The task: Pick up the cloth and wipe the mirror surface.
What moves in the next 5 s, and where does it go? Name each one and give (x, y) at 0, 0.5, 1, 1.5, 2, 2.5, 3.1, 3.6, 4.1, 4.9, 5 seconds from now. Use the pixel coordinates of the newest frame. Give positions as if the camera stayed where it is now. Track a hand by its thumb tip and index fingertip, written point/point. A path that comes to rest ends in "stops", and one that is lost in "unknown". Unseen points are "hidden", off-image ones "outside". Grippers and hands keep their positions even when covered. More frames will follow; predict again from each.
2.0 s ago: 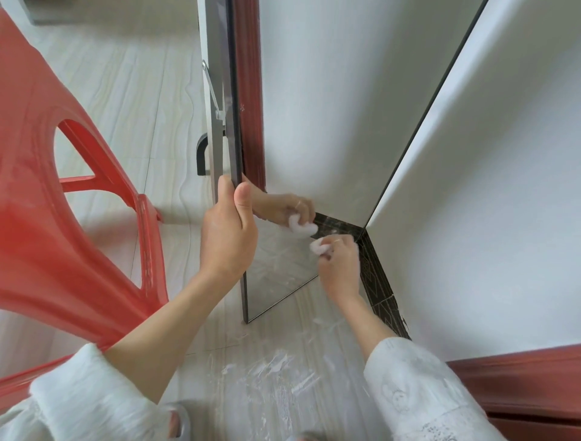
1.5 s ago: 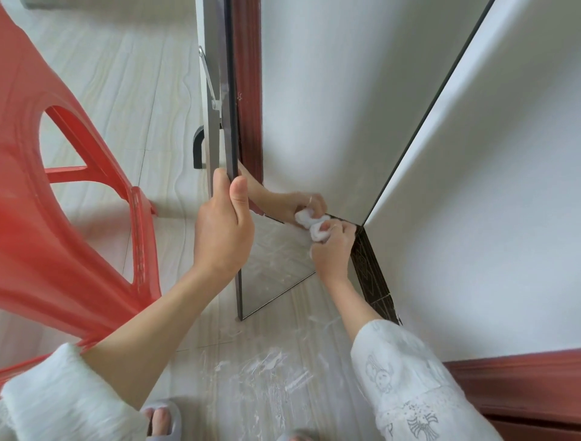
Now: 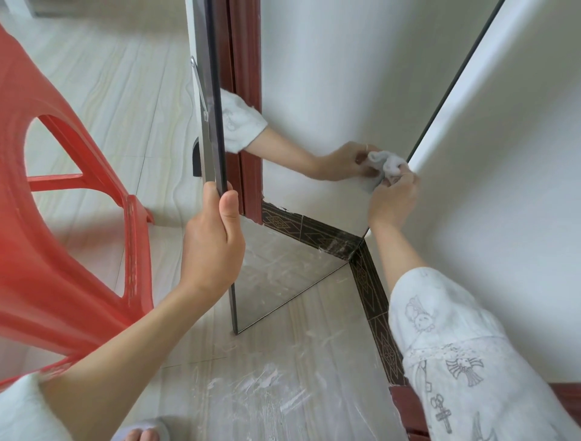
small white cloth: (393, 168) (344, 248) (386, 191) (389, 218) (365, 227) (337, 282) (321, 284) (357, 255) (345, 261) (345, 267) (336, 276)
left hand: (226, 191)/(227, 209) (228, 190)/(230, 205) (227, 189)/(229, 204) (230, 190)/(231, 202) (234, 193)/(231, 200) (237, 191)/(231, 202) (237, 192)/(239, 206) (234, 227)/(235, 238) (229, 255)/(231, 258) (231, 259)/(240, 265) (231, 260)/(241, 264)
right hand: (393, 183)/(402, 166) (351, 233)/(353, 240) (385, 201)/(393, 192) (390, 223)/(398, 225) (366, 233)/(372, 226) (345, 273)/(346, 265) (328, 271)/(331, 268) (364, 253)/(372, 250) (347, 258)/(355, 253) (350, 260)/(354, 258) (340, 269)/(343, 262)

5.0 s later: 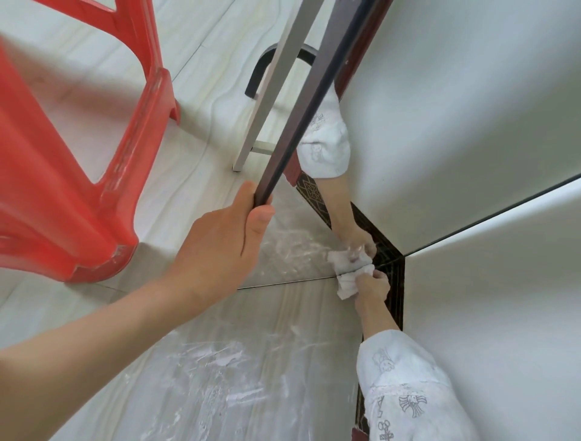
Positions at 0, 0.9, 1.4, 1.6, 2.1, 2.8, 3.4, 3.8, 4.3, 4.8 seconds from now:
small white cloth: (352, 281) (391, 265) (300, 290) (373, 267) (313, 286) (304, 283) (370, 266) (357, 283) (321, 273) (399, 272)
left hand: (266, 205)/(272, 218) (268, 199)/(266, 203) (269, 197)/(266, 204) (267, 199)/(266, 204) (265, 195)/(263, 199) (263, 193)/(257, 195) (266, 198)/(263, 206) (265, 198)/(264, 201) (260, 194)/(257, 196) (263, 194)/(260, 193)
right hand: (362, 276)/(367, 270) (403, 256)/(407, 251) (311, 283)/(314, 276) (386, 259)/(392, 253) (323, 278)/(325, 267) (311, 278)/(308, 264) (392, 250)/(386, 253) (373, 273)/(371, 266) (327, 273)/(328, 259) (419, 266)/(422, 265)

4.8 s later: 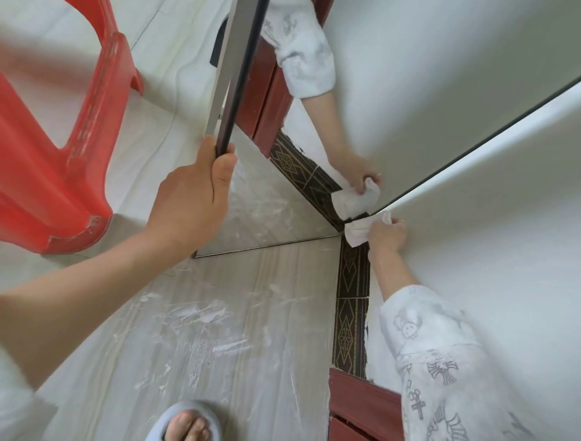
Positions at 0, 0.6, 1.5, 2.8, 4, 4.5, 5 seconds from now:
small white cloth: (365, 229) (276, 252) (263, 270) (283, 272) (280, 297) (294, 290) (301, 287)
left hand: (224, 147)/(223, 150) (227, 152)/(226, 157) (257, 289)/(256, 263) (251, 269)/(242, 239) (262, 237)/(273, 246) (224, 248)/(225, 251) (291, 264)/(287, 267)
right hand: (382, 222)/(385, 222) (290, 246)/(290, 240) (265, 264)/(265, 249) (304, 278)/(303, 270) (291, 303)/(276, 296) (342, 290)/(326, 278) (308, 265)/(301, 262)

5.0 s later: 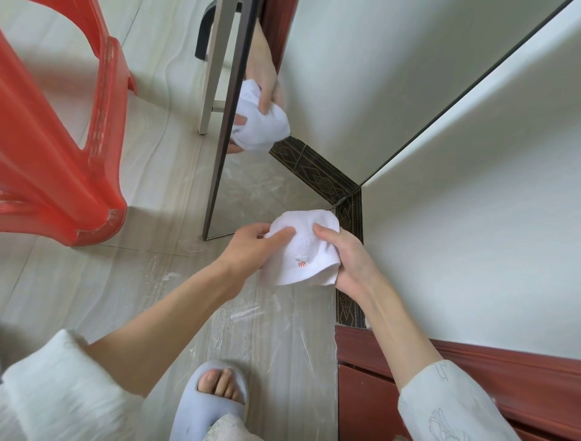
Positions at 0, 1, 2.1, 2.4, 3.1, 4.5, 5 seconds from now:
small white cloth: (302, 248) (302, 248) (313, 234) (323, 231) (333, 221) (340, 203) (370, 167)
left hand: (292, 228)/(289, 233) (301, 241)/(287, 209) (304, 223)/(312, 211) (302, 233)/(332, 227) (232, 194)/(224, 176) (226, 187)/(221, 185) (227, 188)/(221, 185)
right hand: (307, 229)/(300, 228) (302, 258)/(295, 241) (317, 218)/(301, 225) (330, 219)/(307, 218) (335, 219)/(338, 220) (344, 200)/(339, 205) (371, 165)/(378, 160)

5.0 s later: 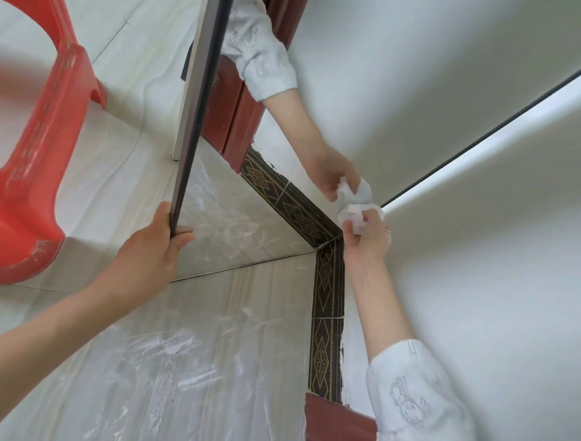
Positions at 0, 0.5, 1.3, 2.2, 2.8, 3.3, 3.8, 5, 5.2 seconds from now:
small white cloth: (358, 217) (303, 247) (253, 265) (257, 254) (289, 244) (263, 224) (223, 288) (205, 273) (223, 260)
left hand: (188, 230)/(181, 226) (190, 230)/(181, 226) (191, 229)/(180, 227) (183, 232)/(177, 225) (184, 227)/(181, 230) (179, 185)/(202, 193) (146, 214)/(190, 201) (145, 236)/(190, 218) (146, 236)/(188, 217)
right hand: (359, 215)/(366, 210) (304, 250)/(313, 238) (253, 276)/(254, 259) (256, 262)/(253, 249) (288, 249)/(282, 238) (259, 219)/(269, 210) (223, 286)/(232, 284) (205, 273)/(210, 264) (221, 256)/(221, 248)

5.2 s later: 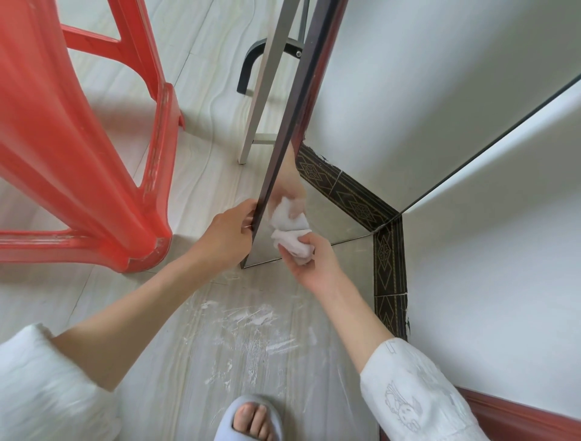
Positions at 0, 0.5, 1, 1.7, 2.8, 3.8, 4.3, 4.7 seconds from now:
small white cloth: (294, 245) (296, 263) (266, 262) (293, 208) (320, 234) (374, 181) (301, 217) (331, 204)
left hand: (238, 227)/(268, 209) (234, 230)/(266, 209) (236, 230)/(265, 209) (262, 175)/(276, 199) (252, 169)/(280, 177) (251, 171)/(279, 174) (259, 163)/(284, 182) (261, 162)/(288, 180)
right hand: (292, 241)/(292, 234) (298, 263)/(299, 258) (266, 263)/(267, 256) (292, 210)/(286, 196) (320, 232)/(323, 223) (366, 175)/(392, 164) (285, 227)/(298, 208) (314, 207)/(338, 193)

